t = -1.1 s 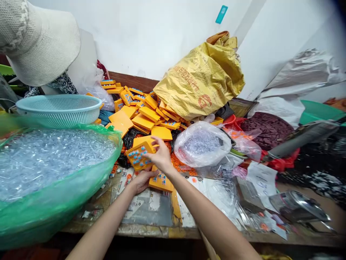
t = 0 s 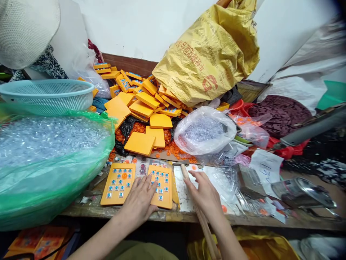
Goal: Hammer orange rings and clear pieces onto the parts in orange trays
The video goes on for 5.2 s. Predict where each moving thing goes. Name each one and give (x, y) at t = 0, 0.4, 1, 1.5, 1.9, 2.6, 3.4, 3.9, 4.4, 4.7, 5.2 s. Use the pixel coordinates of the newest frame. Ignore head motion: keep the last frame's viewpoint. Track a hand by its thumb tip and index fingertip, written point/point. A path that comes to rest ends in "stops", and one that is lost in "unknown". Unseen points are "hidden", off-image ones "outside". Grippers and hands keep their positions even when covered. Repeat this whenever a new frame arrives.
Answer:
hammer with wooden handle: (198, 207) (193, 196) (198, 195) (183, 194) (176, 191) (178, 189) (199, 196) (186, 190) (195, 191) stops
left hand: (157, 206)/(159, 182) (164, 182)/(163, 174) (159, 170)/(163, 170) (157, 173)/(161, 174) (156, 172)/(159, 164) (154, 171)/(157, 156) (170, 159)/(173, 160) (161, 173)/(165, 161) (163, 158)/(166, 156) (167, 162)/(169, 163) (167, 156)/(170, 157)
right hand: (186, 178)/(185, 172) (187, 188)/(189, 181) (191, 192)/(194, 186) (181, 201)/(181, 189) (179, 200)/(176, 183) (180, 199)/(176, 179) (190, 195)/(198, 185) (188, 199)/(185, 182) (191, 192)/(193, 180) (192, 191)/(197, 181) (191, 189)/(196, 180)

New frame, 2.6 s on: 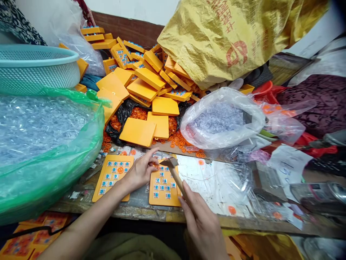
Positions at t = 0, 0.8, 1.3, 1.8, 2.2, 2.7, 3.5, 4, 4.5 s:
hammer with wooden handle: (182, 189) (206, 197) (192, 192) (202, 191) (202, 192) (202, 192) (194, 199) (193, 197) (190, 193)
left hand: (154, 166)/(159, 149) (173, 152)/(177, 154) (162, 168)/(167, 155) (165, 151)/(169, 148) (170, 155)/(171, 156) (170, 148)/(173, 149) (170, 172)/(171, 171) (170, 169)/(171, 168) (169, 170)/(170, 168)
right hand: (183, 201)/(180, 179) (196, 197)/(204, 184) (193, 202)/(190, 182) (197, 193)/(199, 179) (198, 191)/(203, 178) (197, 190)/(202, 177) (192, 207)/(192, 189) (193, 206)/(192, 186) (193, 205)/(190, 185)

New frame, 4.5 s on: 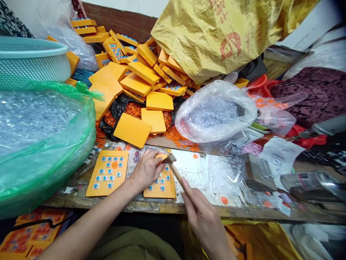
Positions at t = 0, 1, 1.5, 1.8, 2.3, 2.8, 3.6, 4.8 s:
hammer with wooden handle: (182, 185) (199, 188) (194, 188) (206, 186) (204, 191) (194, 198) (209, 193) (199, 206)
left hand: (163, 164)/(164, 162) (169, 161)/(173, 151) (169, 162)/(170, 149) (176, 145)/(179, 146) (172, 151)/(175, 150) (173, 171)/(171, 169) (182, 156)/(182, 158) (157, 171)/(164, 158)
right hand: (186, 196)/(183, 177) (194, 194)/(196, 178) (193, 194)/(192, 178) (199, 183)/(209, 172) (196, 191)/(205, 177) (192, 208)/(193, 190) (201, 192)/(211, 180) (194, 214)/(198, 196)

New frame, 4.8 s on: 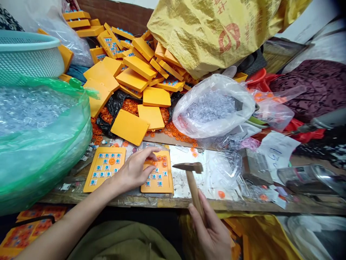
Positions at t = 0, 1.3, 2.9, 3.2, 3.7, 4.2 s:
hammer with wooden handle: (196, 199) (206, 190) (305, 209) (289, 201) (176, 189) (169, 200)
left hand: (154, 166)/(161, 153) (172, 138)/(174, 141) (178, 139)/(183, 142) (167, 148)/(169, 146) (158, 198)/(168, 194) (146, 176)/(150, 162)
right hand: (191, 208)/(195, 190) (199, 188)/(210, 177) (275, 190)/(287, 202) (259, 186)/(265, 193) (160, 191)/(165, 186) (174, 213)/(171, 191)

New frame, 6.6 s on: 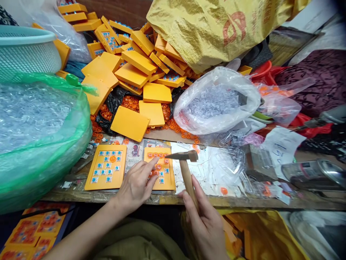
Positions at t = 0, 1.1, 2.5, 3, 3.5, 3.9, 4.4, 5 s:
hammer with wooden handle: (189, 189) (198, 158) (200, 149) (192, 146) (177, 176) (178, 177) (183, 180) (183, 200)
left hand: (155, 175)/(160, 157) (154, 173)/(157, 157) (153, 178)/(153, 170) (157, 180)/(161, 174) (158, 178)/(160, 163) (161, 177)/(165, 162) (160, 174)/(170, 158) (158, 175)/(159, 155)
right hand: (184, 196)/(187, 176) (196, 167)/(196, 150) (199, 154)/(198, 142) (192, 152)/(191, 155) (162, 172)/(167, 174) (166, 173)/(167, 176) (172, 178)/(172, 174) (186, 214)/(185, 193)

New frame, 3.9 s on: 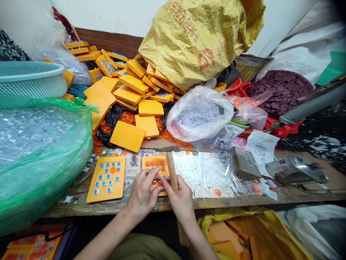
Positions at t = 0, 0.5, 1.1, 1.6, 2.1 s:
hammer with wooden handle: (174, 182) (179, 184) (181, 203) (186, 201) (203, 194)
left hand: (159, 184)/(161, 168) (158, 181)/(165, 164) (156, 182)/(156, 162) (155, 183)/(156, 162) (181, 146)/(184, 149)
right hand: (164, 179)/(165, 182) (169, 183)/(169, 180) (184, 217)/(181, 196) (182, 209)/(182, 193) (198, 190)/(205, 181)

